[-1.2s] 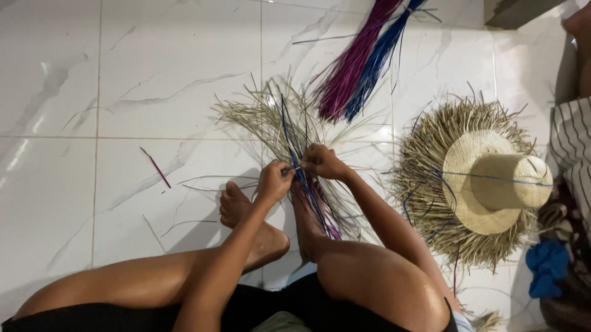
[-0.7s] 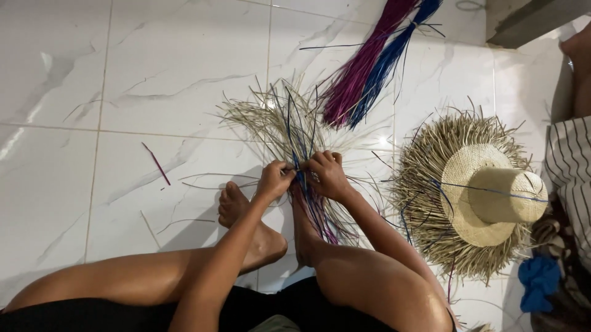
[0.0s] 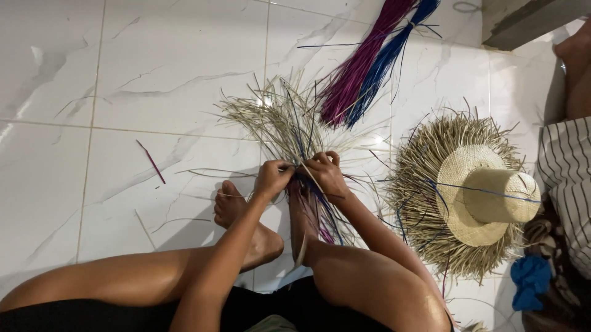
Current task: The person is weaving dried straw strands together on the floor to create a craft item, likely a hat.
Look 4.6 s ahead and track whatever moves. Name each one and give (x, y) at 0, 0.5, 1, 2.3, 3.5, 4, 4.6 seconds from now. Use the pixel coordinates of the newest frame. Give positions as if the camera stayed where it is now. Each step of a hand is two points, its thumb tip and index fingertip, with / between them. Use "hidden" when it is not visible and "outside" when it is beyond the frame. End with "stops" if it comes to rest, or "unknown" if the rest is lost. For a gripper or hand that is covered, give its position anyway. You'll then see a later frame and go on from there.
left hand: (293, 169)/(294, 167) (294, 167)/(295, 163) (299, 168)/(298, 165) (302, 164)/(301, 162) (307, 167)/(304, 168) (307, 166)/(303, 169) (293, 172)/(289, 171)
right hand: (298, 172)/(304, 174) (302, 163)/(306, 160) (304, 166)/(306, 164) (306, 170)/(310, 168) (314, 160)/(310, 163) (312, 152)/(313, 147) (302, 169)/(310, 164)

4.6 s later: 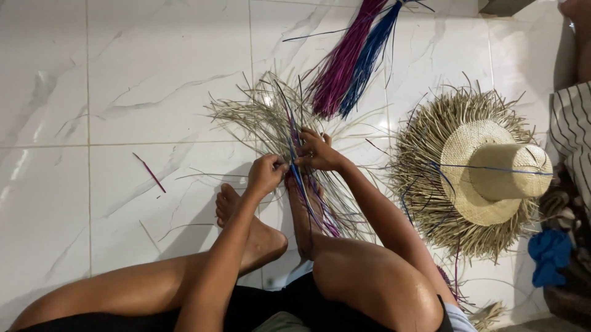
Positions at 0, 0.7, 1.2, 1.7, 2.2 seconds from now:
straw weaving with blue and purple strands: (294, 158) (295, 157) (297, 158) (298, 159) (306, 163)
single blue straw strand: hidden hidden hidden (344, 113) (348, 126)
left hand: (286, 168)/(282, 168) (295, 162)/(291, 165) (300, 162)/(298, 168) (297, 158)/(293, 167) (299, 175)/(296, 177)
right hand: (294, 164)/(302, 159) (294, 151)/(302, 158) (291, 146)/(302, 154) (341, 122)/(342, 122) (347, 141)/(350, 142)

